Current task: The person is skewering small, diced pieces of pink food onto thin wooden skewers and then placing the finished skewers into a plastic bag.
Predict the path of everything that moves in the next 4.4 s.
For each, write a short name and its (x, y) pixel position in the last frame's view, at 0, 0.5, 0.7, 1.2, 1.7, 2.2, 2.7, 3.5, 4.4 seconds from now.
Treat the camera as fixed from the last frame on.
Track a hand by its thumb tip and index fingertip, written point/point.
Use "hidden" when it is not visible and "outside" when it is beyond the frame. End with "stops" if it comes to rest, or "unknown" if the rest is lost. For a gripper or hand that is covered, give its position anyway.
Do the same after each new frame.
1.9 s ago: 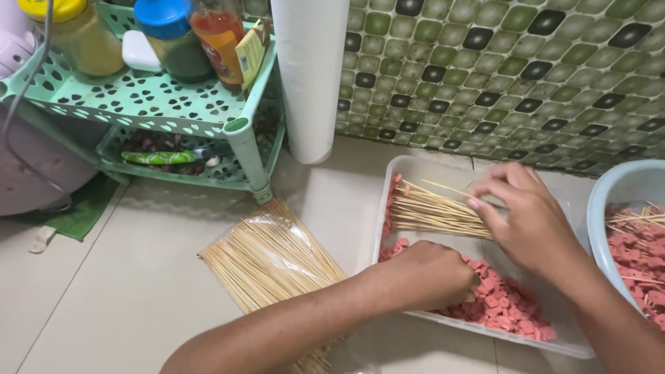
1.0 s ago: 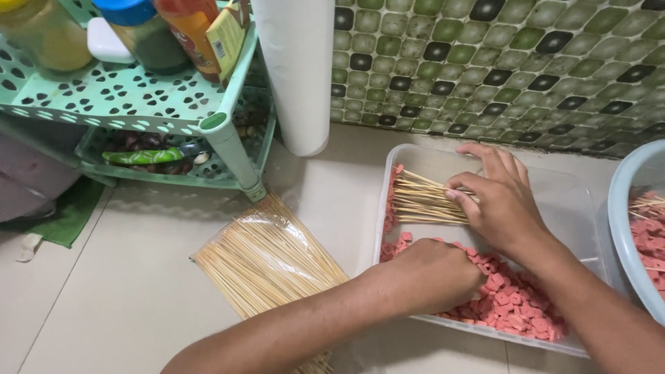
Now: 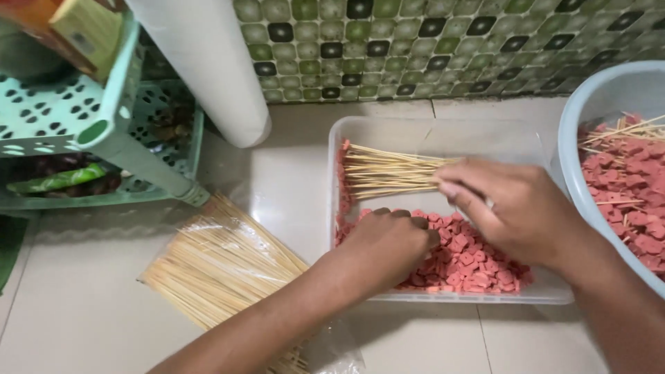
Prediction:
single wooden skewer: (457, 188) (423, 202) (418, 212) (428, 198) (480, 153) (455, 173) (457, 174) (463, 176) (470, 177)
small pink food piece: hidden hidden hidden hidden (429, 153) (414, 138) (420, 140) (430, 147) (430, 152)
left hand: (406, 245)/(416, 247) (411, 257)/(419, 259) (406, 253)/(409, 255) (410, 257)/(417, 255) (422, 156)/(434, 150) (404, 133)/(410, 134) (417, 149)/(415, 138) (429, 155)/(427, 143) (425, 149)/(427, 149)
right hand: (446, 194)/(434, 180) (451, 211)/(436, 203) (446, 219)/(434, 210) (453, 206)/(443, 198) (493, 178)/(493, 156) (470, 192)/(462, 177) stops

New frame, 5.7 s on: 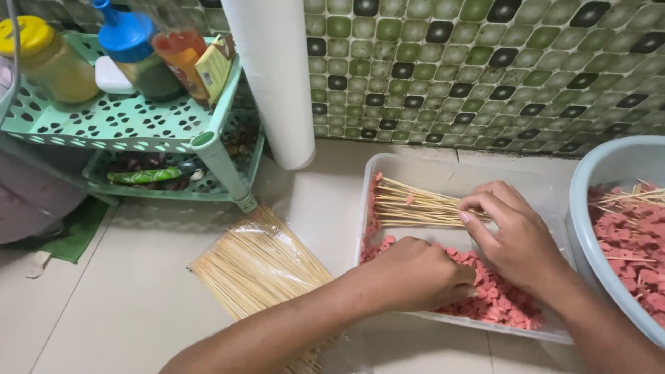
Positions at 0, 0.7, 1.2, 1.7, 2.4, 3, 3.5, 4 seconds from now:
small pink food piece: (409, 199) hidden hidden hidden (385, 196) stops
clear plastic bag of skewers: (268, 276) (268, 276) (268, 276) (268, 276) (268, 276) (268, 276) (279, 297) (281, 283)
left hand: (470, 286)/(448, 282) (467, 288)/(444, 286) (467, 289)/(444, 285) (467, 289)/(442, 287) (467, 289)/(439, 287) (468, 264)/(467, 254) (325, 364)/(312, 331) (287, 373)/(279, 334)
right hand: (465, 214)/(463, 213) (423, 186)/(419, 185) (419, 191)/(415, 188) (417, 193)/(414, 188) (421, 196)/(416, 189) (450, 179)/(444, 158) (357, 363)/(346, 347) (327, 358)/(309, 339)

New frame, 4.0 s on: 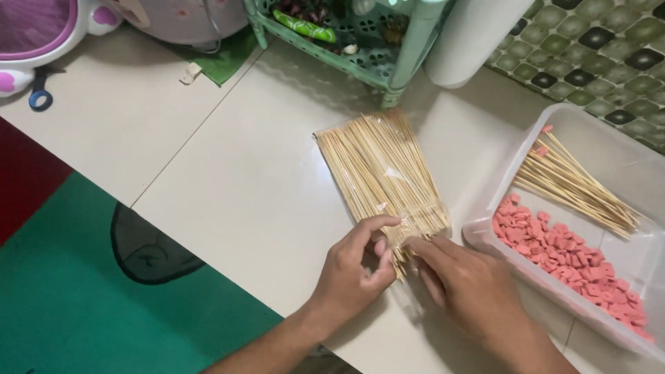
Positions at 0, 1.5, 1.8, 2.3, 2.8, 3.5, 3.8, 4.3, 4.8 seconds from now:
clear plastic bag of skewers: (387, 187) (386, 183) (388, 183) (385, 183) (383, 186) (374, 188) (367, 171) stops
bunch of wooden skewers: hidden hidden hidden (386, 203) (399, 212) (490, 287) (563, 278) outside outside
left hand: (387, 260)/(398, 224) (421, 330)/(420, 323) (412, 321)/(425, 319) (427, 327)/(417, 319) (426, 320)/(445, 287) (444, 307)/(460, 274) (523, 306)/(532, 287) outside outside
right hand: (421, 266)/(412, 244) (394, 236)/(401, 236) (390, 238)/(402, 236) (398, 236)/(404, 229) (432, 255)/(424, 227) (558, 348)/(544, 315) (635, 354)/(608, 321) outside/(651, 240) (625, 237)/(602, 247)

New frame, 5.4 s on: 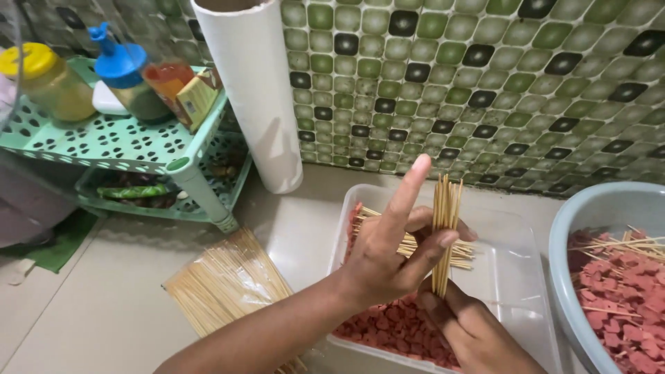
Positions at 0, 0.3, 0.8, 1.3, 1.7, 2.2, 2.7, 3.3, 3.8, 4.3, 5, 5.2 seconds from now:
bunch of wooden skewers: (444, 237) (440, 241) (440, 242) (443, 245) (438, 244) (433, 246) (451, 248) (457, 245) (456, 241) (457, 235) (446, 240) (448, 240)
left hand: (449, 238)/(419, 169) (449, 237)/(430, 176) (442, 236)/(435, 182) (448, 247)/(442, 191) (440, 249)/(439, 191) (446, 238)/(442, 194) (463, 254)/(461, 204) (472, 257)/(465, 194) (462, 252)/(455, 188) (426, 250)/(438, 245) (357, 312)/(377, 321) (354, 313)/(372, 318)
right hand: (420, 289)/(405, 260) (421, 292)/(404, 283) (423, 289)/(413, 295) (422, 295)/(416, 259) (420, 295)/(412, 258) (425, 291)/(414, 282) (450, 286)/(430, 272) (458, 283)/(437, 276) (456, 282)/(432, 283) (463, 266)/(447, 275) (453, 269)/(442, 278) (455, 270)/(442, 272)

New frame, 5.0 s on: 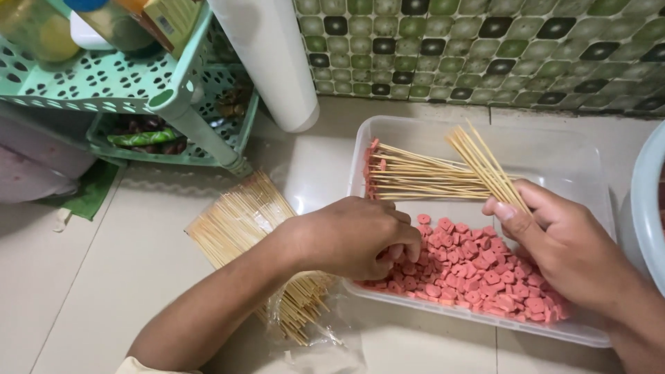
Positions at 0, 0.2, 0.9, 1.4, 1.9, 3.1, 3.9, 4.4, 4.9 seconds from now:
bunch of wooden skewers: (492, 173) (494, 173) (499, 170) (499, 171) (504, 190) (509, 189) (510, 187) (511, 188) (511, 167)
single wooden skewer: hidden hidden hidden hidden hidden (475, 195) (474, 196) (474, 195) (466, 173)
left hand: (383, 255)/(405, 265) (379, 257)/(399, 261) (432, 264)/(432, 254) (424, 166)/(435, 147) (411, 154)/(426, 137) (410, 153)/(421, 145) (421, 164)/(427, 154) (415, 156)/(425, 156) (413, 188)/(431, 186)
right hand: (500, 207)/(484, 218) (501, 208)/(484, 211) (508, 205)/(484, 212) (508, 209)/(485, 198) (500, 225)/(499, 210) (499, 217)/(490, 219) (499, 218)/(493, 213) (499, 218)/(495, 218) (511, 201)/(503, 214)

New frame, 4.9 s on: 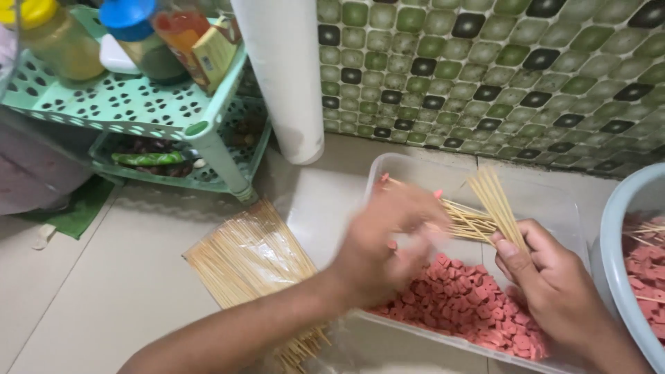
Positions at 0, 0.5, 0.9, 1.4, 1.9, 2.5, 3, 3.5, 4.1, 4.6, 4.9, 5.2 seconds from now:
bunch of wooden skewers: (501, 213) (471, 209) (434, 181) (429, 178) (426, 179) (422, 177) (433, 168) (441, 226) (441, 228) (463, 211) (471, 208) (480, 216)
small pink food piece: hidden hidden hidden hidden hidden hidden hidden hidden hidden hidden (456, 249) (428, 189)
left hand: (434, 229)/(446, 228) (458, 368)/(455, 340) outside/(454, 340) outside/(454, 336) outside/(454, 334) outside/(448, 332) (464, 316)/(456, 301) (406, 278)/(422, 277) (404, 293)/(420, 290) (422, 285)/(421, 287) (451, 250)/(453, 244) (427, 192)/(431, 177)
right hand: (502, 243)/(494, 255) (482, 235)/(487, 246) (449, 201)/(471, 214) (443, 198)/(460, 210) (440, 198)/(452, 208) (444, 192)/(446, 201) (453, 195)/(455, 199) (464, 254)/(472, 258) (467, 259)/(471, 262) (481, 239)/(464, 235) (483, 238)/(466, 221) (487, 242)/(487, 225)

